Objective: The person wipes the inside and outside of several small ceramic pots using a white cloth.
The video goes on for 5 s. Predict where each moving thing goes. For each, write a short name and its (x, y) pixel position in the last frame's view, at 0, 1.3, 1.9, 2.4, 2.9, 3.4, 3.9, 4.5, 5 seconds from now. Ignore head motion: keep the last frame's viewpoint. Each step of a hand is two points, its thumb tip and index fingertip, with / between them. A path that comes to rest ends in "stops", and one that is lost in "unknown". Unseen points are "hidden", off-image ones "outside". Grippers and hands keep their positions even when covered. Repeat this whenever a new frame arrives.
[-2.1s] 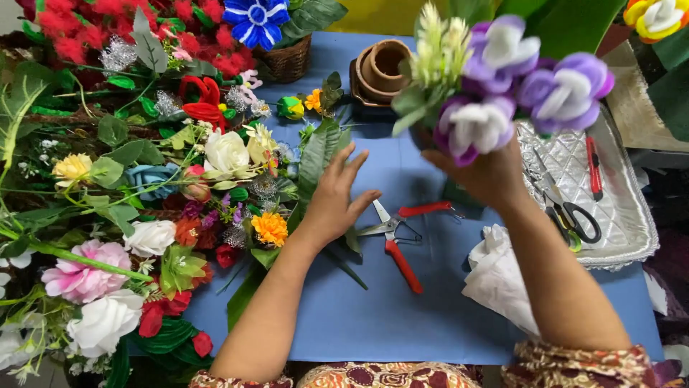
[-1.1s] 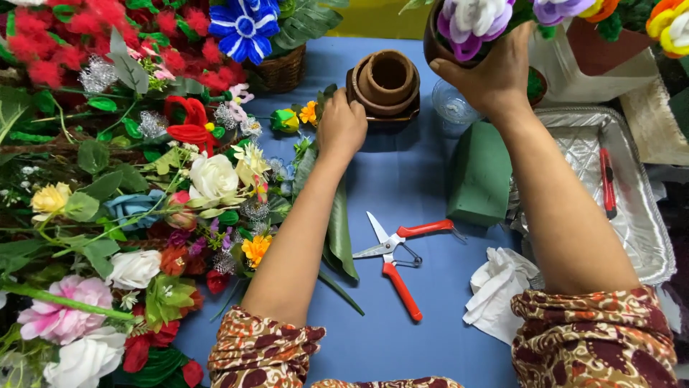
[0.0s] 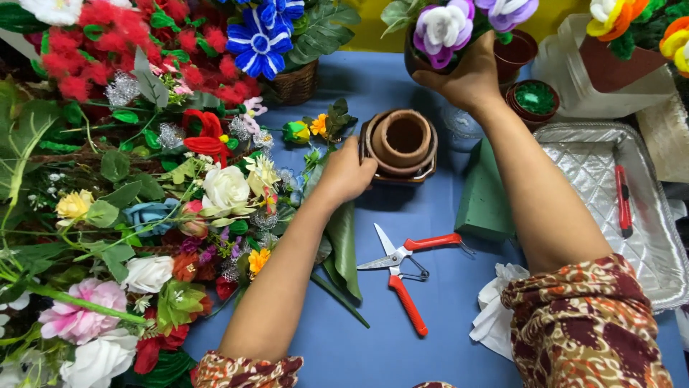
pot of purple and white flowers: (450, 38) (370, 73) (363, 76) (365, 56) (372, 51) (364, 57) stops
small terracotta vase: (403, 138) (394, 175) stops
round brown clay bowl: (399, 151) (391, 185) stops
dark glazed angular dish: (398, 175) (389, 209) stops
left hand: (369, 160)/(365, 152) (356, 192)/(349, 168) (348, 143)/(332, 104) (366, 116)/(345, 72) (369, 105)/(352, 57) (357, 108)/(339, 87) (367, 106)/(356, 81) (358, 113)/(349, 81) (356, 110)/(353, 86)
right hand: (415, 71)/(465, 33) (369, 93)/(370, 60) (368, 80)/(367, 59) (369, 61)/(366, 50) (368, 65)/(364, 58) (363, 61)/(361, 58) (367, 67)/(376, 77) (367, 60)/(382, 37) (370, 69)/(373, 54)

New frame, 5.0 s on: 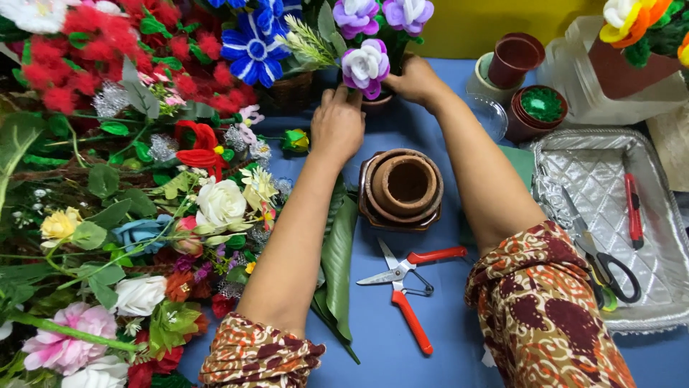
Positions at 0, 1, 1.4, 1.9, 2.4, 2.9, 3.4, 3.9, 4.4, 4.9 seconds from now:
right hand: (374, 74)/(377, 58) (370, 68)/(380, 76) (370, 75)/(377, 71) (361, 81)/(360, 62) outside outside (410, 55)/(411, 52) (408, 83)/(387, 61) outside (418, 30)/(412, 31)

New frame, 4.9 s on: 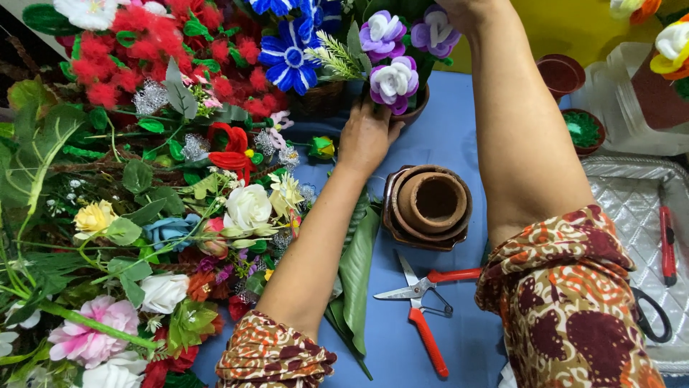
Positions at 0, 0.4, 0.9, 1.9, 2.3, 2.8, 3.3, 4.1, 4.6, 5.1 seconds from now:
left hand: (400, 126)/(387, 109) (400, 121)/(388, 104) (398, 121)/(387, 101) (402, 116)/(389, 96) (402, 116)/(388, 96) (408, 113)/(386, 97) (403, 115)/(379, 88) (398, 136)/(370, 108) (429, 186)/(418, 151) (406, 227)/(386, 188)
right hand: (457, 47)/(450, 47) (452, 17)/(450, 15) outside (422, 123)/(434, 82) (431, 137)/(448, 100) (464, 128)/(474, 81) (468, 106)/(480, 69) (480, 172)/(482, 135) (523, 250)/(513, 222) (517, 246)/(510, 235)

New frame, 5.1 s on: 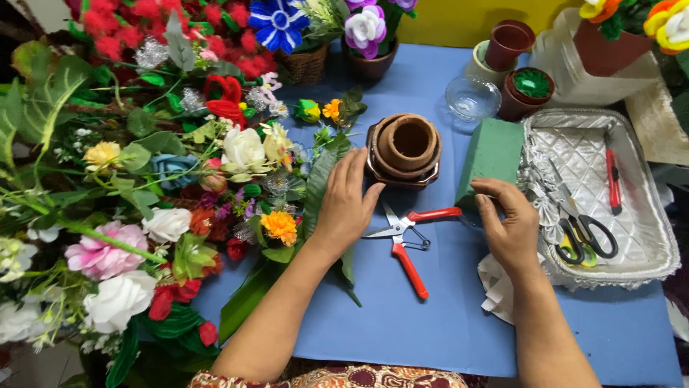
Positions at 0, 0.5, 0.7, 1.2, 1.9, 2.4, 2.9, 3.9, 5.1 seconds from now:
small terracotta vase: (408, 142) (408, 142) (408, 142) (411, 129) (462, 101) (605, 125) (593, 138) (586, 142) (586, 142)
small clear glass bowl: (473, 99) (473, 99) (473, 99) (473, 99) (473, 99) (473, 99) (473, 99) (474, 93) (448, 117)
left hand: (384, 183)/(365, 148) (381, 190)/(370, 149) (383, 193)/(374, 152) stops
right hand: (481, 194)/(474, 184) (446, 182)/(453, 153) (414, 170)/(428, 129) (405, 176)/(416, 155) (471, 123)/(475, 128) (595, 127)/(610, 131) (580, 139)/(601, 147) (457, 136)/(471, 110) (469, 129)/(462, 115)

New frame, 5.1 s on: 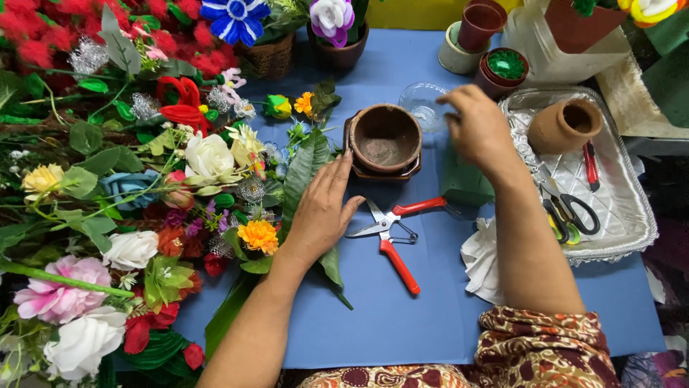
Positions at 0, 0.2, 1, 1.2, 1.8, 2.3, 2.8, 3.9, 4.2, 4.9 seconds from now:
white cloth: (482, 260) (482, 260) (482, 260) (482, 260) (482, 260) (482, 260) (482, 260) (482, 260) (482, 260) (488, 277)
left hand: (363, 197)/(351, 151) (364, 197)/(349, 149) (351, 198)/(320, 163) (335, 200)/(319, 161) (311, 186)/(316, 149) (355, 200)/(357, 163) (356, 200)/(358, 165) (337, 181)/(323, 145) (339, 182)/(326, 148) (415, 236)/(447, 208)
right hand: (447, 118)/(439, 103) (434, 128)/(438, 124) (400, 172)/(398, 157) (412, 171)/(408, 156) (394, 179)/(394, 163) (385, 168)/(390, 161) (398, 159)/(403, 141) (487, 122)/(476, 136) (503, 221)/(499, 182) (484, 281)/(487, 257)

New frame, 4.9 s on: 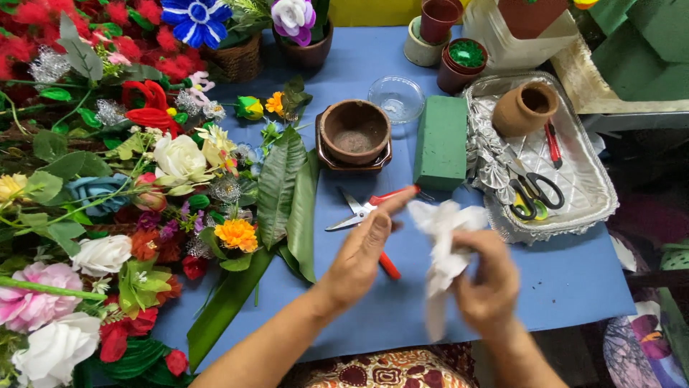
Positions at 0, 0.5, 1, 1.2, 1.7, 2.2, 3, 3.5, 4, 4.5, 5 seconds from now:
white cloth: (445, 246) (446, 243) (395, 295) (417, 283) (396, 234) (399, 244) (550, 267) (562, 264) (538, 278) (444, 232) (442, 215)
red-handled pruning shears: (364, 217) (364, 217) (364, 217) (364, 217) (364, 217) (364, 217) (371, 218) (376, 220) (377, 231) (380, 230) (369, 233)
silver quilted tray: (538, 157) (538, 157) (538, 157) (538, 157) (538, 157) (538, 157) (538, 157) (558, 164) (546, 160) stops
green floral foam block: (441, 142) (441, 142) (441, 142) (441, 142) (441, 142) (441, 142) (441, 142) (441, 142) (441, 142) (441, 142) (460, 137)
left hand: (382, 220)/(414, 193) (436, 283)/(459, 254) (438, 334)/(435, 338) (433, 332)/(444, 326) (386, 237)/(428, 235) (398, 246)/(420, 232) (367, 252)/(385, 223) (380, 248)/(380, 220) (379, 253)/(376, 232) (385, 247)/(381, 223) (375, 250)/(369, 214)
right hand: (456, 261)/(457, 238) (459, 238)/(457, 230) (407, 311)/(393, 292) (422, 297)/(439, 296) (377, 335)/(393, 242) (398, 282)/(390, 253) (560, 282)/(547, 263) (563, 268)/(578, 238) (538, 269)/(559, 248) (382, 240)/(370, 220) (413, 215)/(425, 186)

